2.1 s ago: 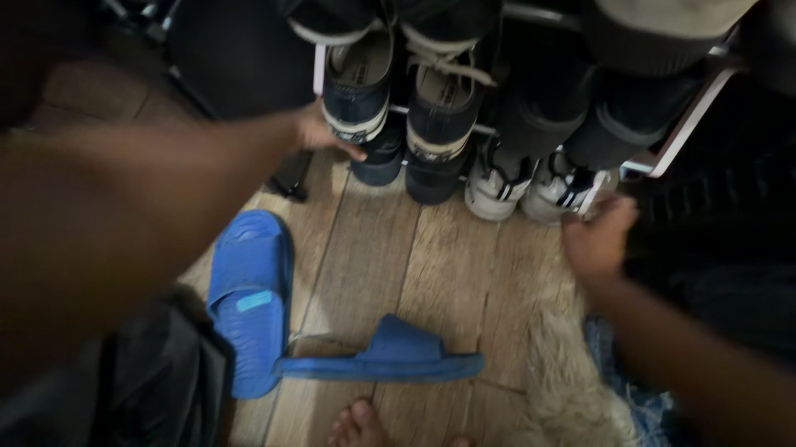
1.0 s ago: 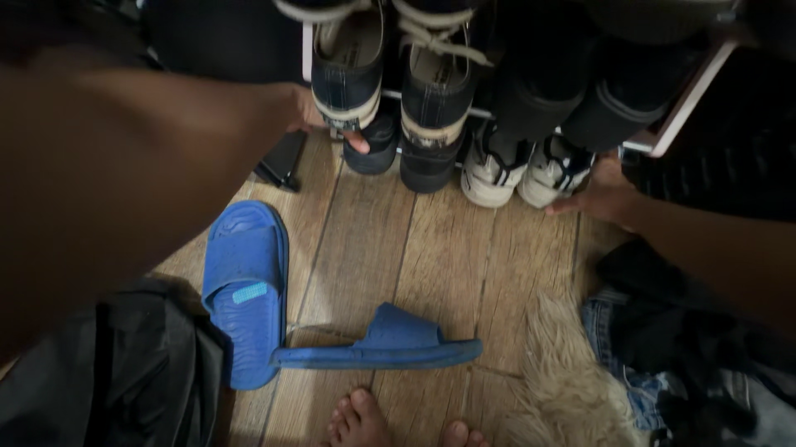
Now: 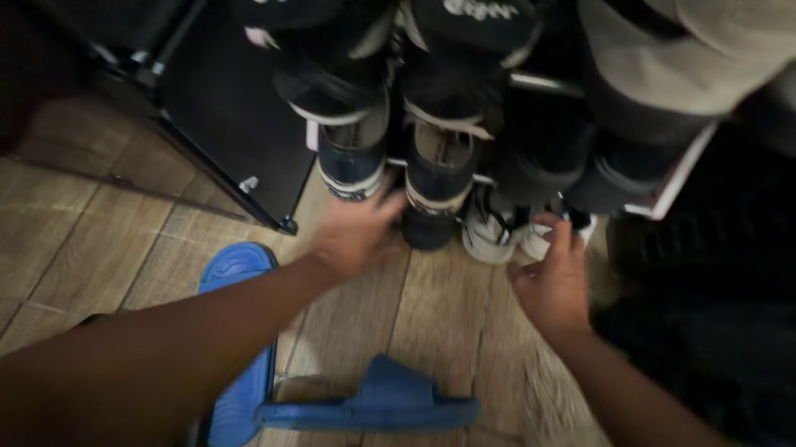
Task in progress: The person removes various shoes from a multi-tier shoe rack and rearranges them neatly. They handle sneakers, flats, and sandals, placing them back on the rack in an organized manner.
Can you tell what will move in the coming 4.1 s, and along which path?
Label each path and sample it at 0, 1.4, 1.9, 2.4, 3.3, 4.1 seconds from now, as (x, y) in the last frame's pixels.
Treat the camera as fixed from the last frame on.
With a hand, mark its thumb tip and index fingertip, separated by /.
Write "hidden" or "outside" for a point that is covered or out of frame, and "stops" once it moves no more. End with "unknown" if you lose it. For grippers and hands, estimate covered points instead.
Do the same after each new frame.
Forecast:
left hand: (391, 249)/(399, 183) (347, 253)/(342, 181) unknown
right hand: (513, 270)/(545, 222) (629, 244)/(596, 218) unknown

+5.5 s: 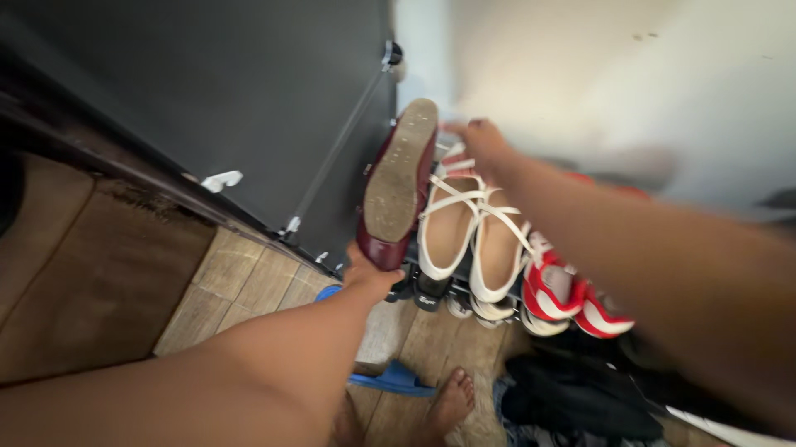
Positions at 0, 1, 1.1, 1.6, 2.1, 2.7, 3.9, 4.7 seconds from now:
burgundy strap flat: (400, 176) (460, 114) (480, 119) (561, 159) (520, 198) (384, 194) (388, 203) (388, 196)
burgundy strap flat: (383, 245) (379, 191) (392, 191) (431, 173) (448, 224) (447, 200) (430, 182) (430, 182)
red sneaker with white laces: (602, 308) (602, 308) (602, 308) (602, 308) (602, 308) (602, 308) (602, 308) (676, 269)
left hand: (401, 276)/(343, 239) (380, 236)/(331, 214) (382, 233)/(340, 212) (406, 69)/(382, 53) (447, 209)/(405, 185) (381, 219)/(383, 227) (396, 172)/(382, 189) (422, 178)/(403, 194)
right hand: (445, 129)/(456, 127) (490, 96)/(495, 69) (496, 121)/(516, 73) (561, 217)/(582, 154) (515, 288)/(521, 246) (391, 284)/(388, 238) (720, 219)/(711, 238) (705, 226)/(641, 233)

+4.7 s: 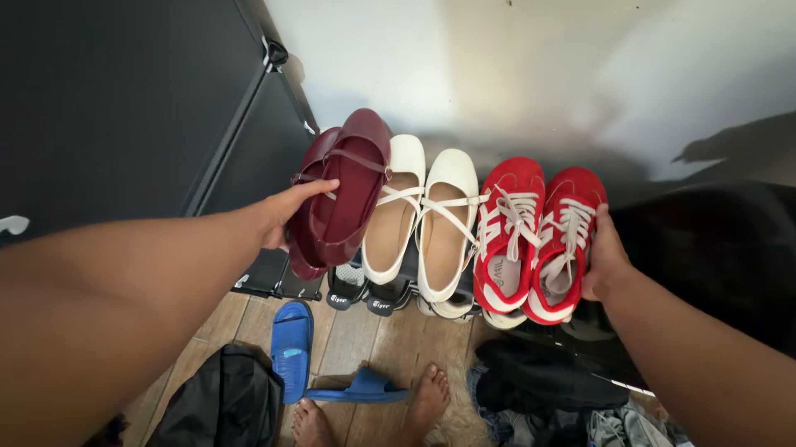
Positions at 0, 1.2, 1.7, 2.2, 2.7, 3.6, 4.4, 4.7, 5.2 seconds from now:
burgundy strap flat: (311, 205) (294, 208) (296, 195) (298, 190) (298, 192) (289, 201) (279, 195) (287, 200) (292, 198)
burgundy strap flat: (351, 186) (325, 172) (344, 178) (345, 186) (345, 198) (338, 205) (338, 205) (338, 205) (347, 217)
white cross-strap flat: (393, 209) (393, 209) (393, 209) (393, 209) (393, 209) (388, 232) (384, 232) (390, 238) (390, 238)
red sneaker with white laces: (566, 245) (527, 298) stops
left hand: (335, 184)/(328, 202) (295, 233)/(306, 230) (283, 230)/(299, 239) (293, 226)/(301, 236) (293, 221)/(271, 248) (320, 252)/(305, 225) (322, 256)/(320, 217) (335, 260)/(331, 226) (314, 240)/(319, 229)
right hand: (603, 201)/(555, 213) (328, 261)/(318, 237) (352, 261)/(346, 236) (340, 268)/(335, 245) (341, 268)/(331, 254) (427, 194)/(394, 163) (413, 187)/(386, 167) (371, 191)/(365, 132) (380, 181)/(350, 148)

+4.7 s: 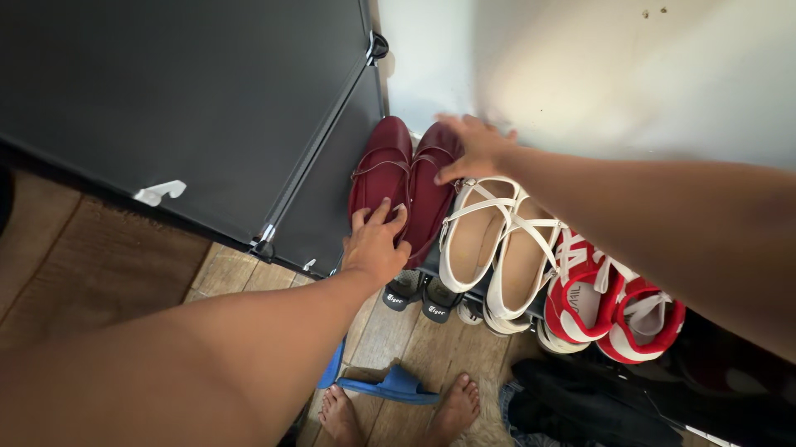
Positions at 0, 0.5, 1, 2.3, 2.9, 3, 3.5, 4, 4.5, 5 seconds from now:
burgundy strap flat: (381, 174) (386, 171) (385, 171) (377, 161) (381, 191) stops
white cross-strap flat: (476, 230) (476, 230) (476, 230) (476, 230) (476, 230) (476, 230) (497, 206) (502, 204) (493, 235) (493, 235)
white cross-strap flat: (524, 255) (524, 255) (524, 255) (524, 255) (524, 255) (524, 255) (551, 225) (560, 224) (551, 254) (551, 254)
red sneaker with white laces: (582, 283) (582, 283) (582, 283) (582, 283) (582, 283) (582, 283) (604, 246) (602, 239) (581, 254) (581, 254)
red sneaker with white laces: (643, 318) (643, 318) (643, 318) (643, 318) (643, 318) (678, 256) (688, 253) (696, 257) (706, 286) (706, 286)
left hand: (405, 245)/(404, 210) (386, 222)/(391, 211) (385, 227)/(387, 217) (399, 207)/(382, 176) (540, 320)/(551, 260) (537, 321)/(551, 262) (526, 315)/(552, 258) (521, 323)/(547, 261) (491, 345)/(499, 285) (472, 327)/(483, 257)
right hand: (447, 179)/(447, 117) (458, 169)/(431, 131) (455, 185)/(439, 137) (470, 201)/(478, 146) (601, 286)/(639, 251) (591, 287)/(628, 248) (590, 285)/(633, 244) (600, 280)/(640, 232) (603, 344)/(606, 292) (609, 389)/(580, 318)

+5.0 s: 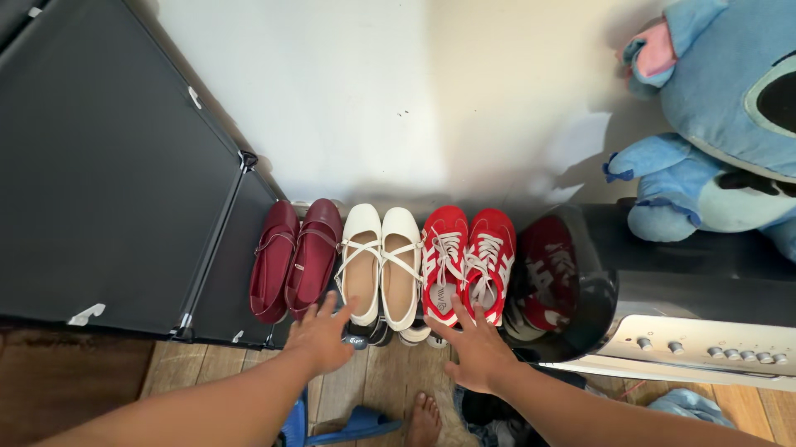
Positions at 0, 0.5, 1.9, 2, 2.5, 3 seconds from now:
left hand: (352, 352)/(355, 298) (367, 358)/(373, 321) outside outside outside (79, 406)/outside
right hand: (450, 369)/(427, 323) (443, 363)/(426, 328) outside outside unknown

